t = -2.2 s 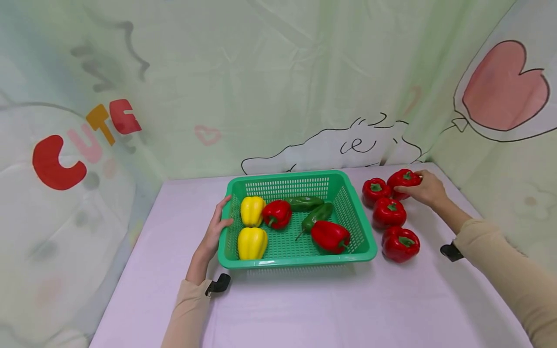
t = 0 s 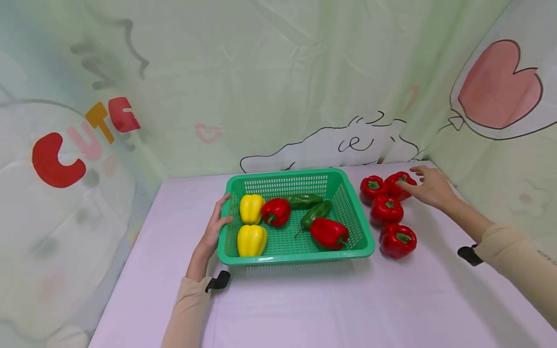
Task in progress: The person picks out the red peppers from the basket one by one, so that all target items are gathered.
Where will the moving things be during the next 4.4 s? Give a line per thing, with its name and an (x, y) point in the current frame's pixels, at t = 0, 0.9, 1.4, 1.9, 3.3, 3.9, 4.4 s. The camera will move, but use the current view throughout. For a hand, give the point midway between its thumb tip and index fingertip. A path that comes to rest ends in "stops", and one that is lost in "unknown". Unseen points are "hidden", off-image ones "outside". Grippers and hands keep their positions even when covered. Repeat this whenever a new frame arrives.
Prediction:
long red bell pepper: (329, 233) (329, 233) (329, 233) (327, 236) (335, 217) (337, 213) (340, 210)
right hand: (416, 177) (355, 206) (343, 220) (341, 234) (347, 210) (349, 207) (353, 204)

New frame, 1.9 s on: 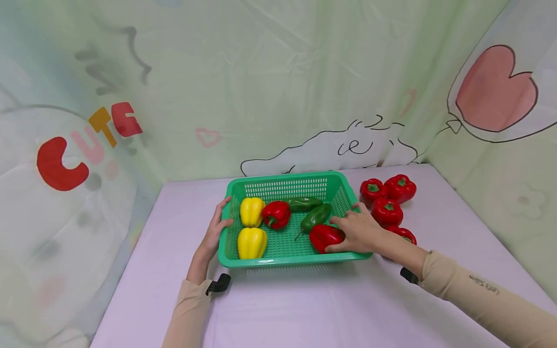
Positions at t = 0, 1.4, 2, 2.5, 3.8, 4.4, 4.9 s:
long red bell pepper: (327, 238) (335, 220) (336, 215) (340, 212) (375, 188) (410, 186) (422, 200)
right hand: (341, 236) (346, 212) (349, 209) (352, 206) (387, 182) (422, 178) (431, 192)

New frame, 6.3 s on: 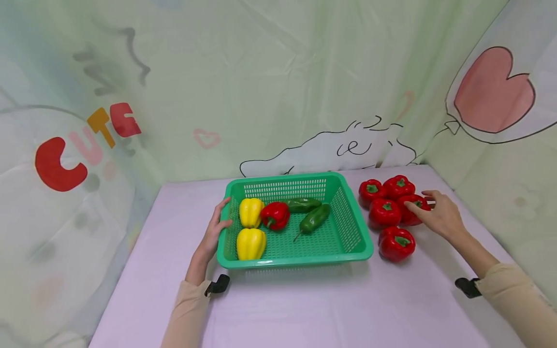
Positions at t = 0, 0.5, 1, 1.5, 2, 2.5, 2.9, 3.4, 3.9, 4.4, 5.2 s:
right hand: (426, 199) (427, 187) (403, 183) (366, 184) (336, 188) (318, 194) (314, 192) (289, 205) (284, 215) stops

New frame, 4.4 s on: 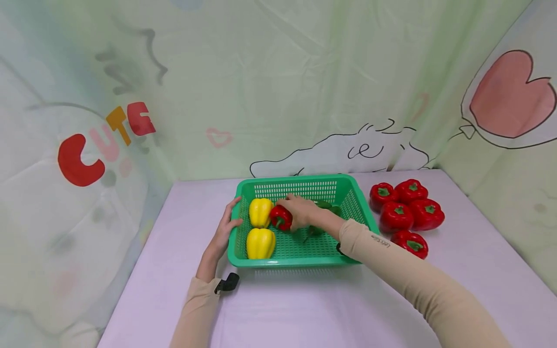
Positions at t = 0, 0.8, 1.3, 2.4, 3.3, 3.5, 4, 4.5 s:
red bell pepper: (282, 217) (287, 215) (296, 207) (311, 205) (336, 209) (345, 211) (367, 207) (399, 210)
right hand: (296, 218) (297, 215) (305, 208) (324, 204) (349, 207) (357, 209) (380, 203) (414, 207)

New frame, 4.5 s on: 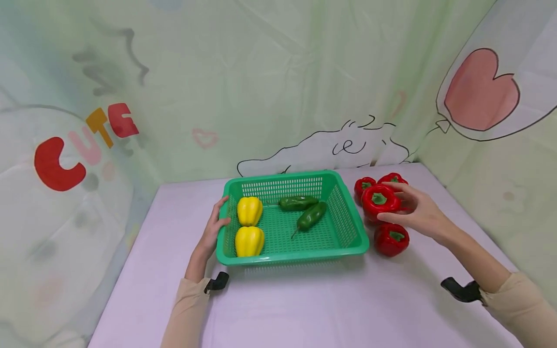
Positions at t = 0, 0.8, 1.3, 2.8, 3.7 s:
red bell pepper: (381, 202) (427, 204) (433, 216) (424, 237) (423, 236)
right hand: (395, 199) (443, 201) (448, 211) (440, 233) (439, 229)

